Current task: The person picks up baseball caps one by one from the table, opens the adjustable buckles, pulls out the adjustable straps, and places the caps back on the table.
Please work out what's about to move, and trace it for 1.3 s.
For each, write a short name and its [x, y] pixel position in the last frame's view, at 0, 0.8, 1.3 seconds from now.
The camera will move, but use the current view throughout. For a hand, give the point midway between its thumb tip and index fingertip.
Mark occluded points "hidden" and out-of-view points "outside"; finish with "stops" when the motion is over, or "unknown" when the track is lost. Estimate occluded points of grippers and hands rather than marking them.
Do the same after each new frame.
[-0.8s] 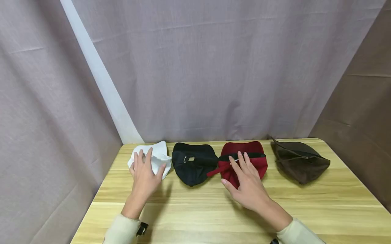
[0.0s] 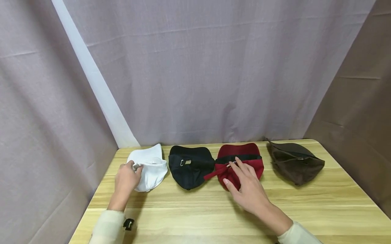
white baseball cap: [148, 167] [149, 166] [149, 146]
left hand: [146, 166] [140, 166] [141, 154]

